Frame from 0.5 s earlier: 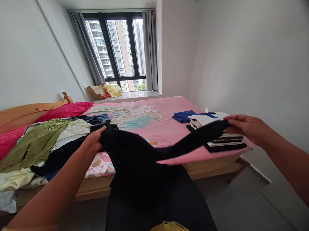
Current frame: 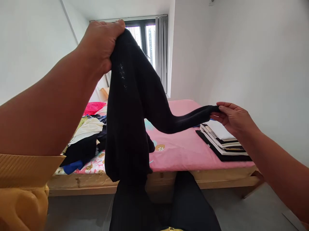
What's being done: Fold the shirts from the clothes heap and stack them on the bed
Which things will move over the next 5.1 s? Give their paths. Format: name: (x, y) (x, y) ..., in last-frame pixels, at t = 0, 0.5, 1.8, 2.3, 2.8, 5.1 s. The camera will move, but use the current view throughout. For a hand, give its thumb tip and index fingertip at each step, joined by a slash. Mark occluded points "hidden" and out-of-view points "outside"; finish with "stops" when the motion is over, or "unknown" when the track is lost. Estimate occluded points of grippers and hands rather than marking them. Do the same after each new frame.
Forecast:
black cardigan with red trim: (131, 109) (153, 115) (175, 133) (161, 138) (149, 142) (142, 161)
right hand: (219, 106)/(218, 102) (163, 150)/(157, 146) (210, 113)/(210, 113) unknown

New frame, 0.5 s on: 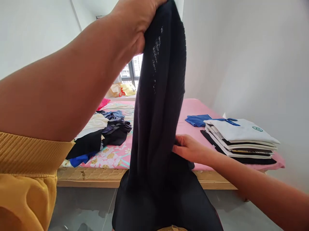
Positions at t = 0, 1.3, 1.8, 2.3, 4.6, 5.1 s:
black cardigan with red trim: (158, 112) (180, 132) (166, 136) (153, 140) (145, 158) (141, 156)
left hand: (162, 7)/(150, 15) (160, 76)/(154, 78) unknown
right hand: (170, 149)/(163, 144) (220, 113)/(219, 113) unknown

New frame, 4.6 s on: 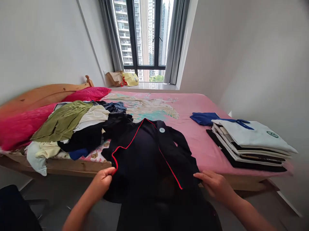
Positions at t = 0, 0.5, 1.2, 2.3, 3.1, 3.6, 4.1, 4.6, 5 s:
black cardigan with red trim: (151, 160) (146, 158) (166, 157) (165, 157) (167, 160) (166, 161) (165, 161) stops
left hand: (110, 180)/(112, 178) (113, 181)/(111, 185) (189, 197)/(187, 190) (187, 201)/(187, 200) (188, 201)/(185, 200) (190, 203)/(184, 199) (185, 200)/(178, 195) (181, 207)/(181, 201) (181, 210)/(185, 211)
right hand: (205, 180)/(195, 176) (196, 181)/(189, 177) (216, 192)/(209, 187) (198, 198)/(197, 202) (190, 201)/(187, 200) (191, 202)/(189, 204) (188, 202)/(187, 202) (187, 193)/(185, 196) (175, 177)/(177, 171)

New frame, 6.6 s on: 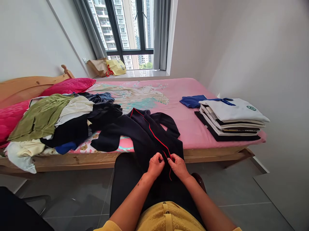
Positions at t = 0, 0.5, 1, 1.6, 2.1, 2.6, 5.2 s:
black cardigan with red trim: (152, 141) (151, 141) (151, 141) (152, 142) (144, 150) hidden (157, 149)
left hand: (162, 161)/(162, 161) (162, 162)/(161, 162) (163, 159)/(159, 160) (141, 152)/(138, 154) unknown
right hand: (168, 159)/(168, 160) (168, 160)/(166, 162) (166, 161)/(167, 162) (176, 139)/(177, 140) (199, 124)/(202, 129) (196, 130)/(197, 132) (195, 154)/(197, 157)

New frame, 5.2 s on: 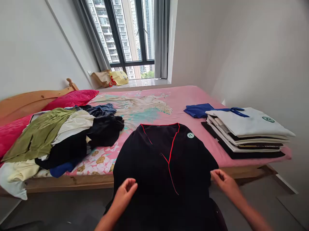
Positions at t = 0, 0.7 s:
left hand: (137, 181)/(136, 179) (129, 221)/(137, 210)
right hand: (210, 179)/(212, 181) (211, 222)/(201, 195)

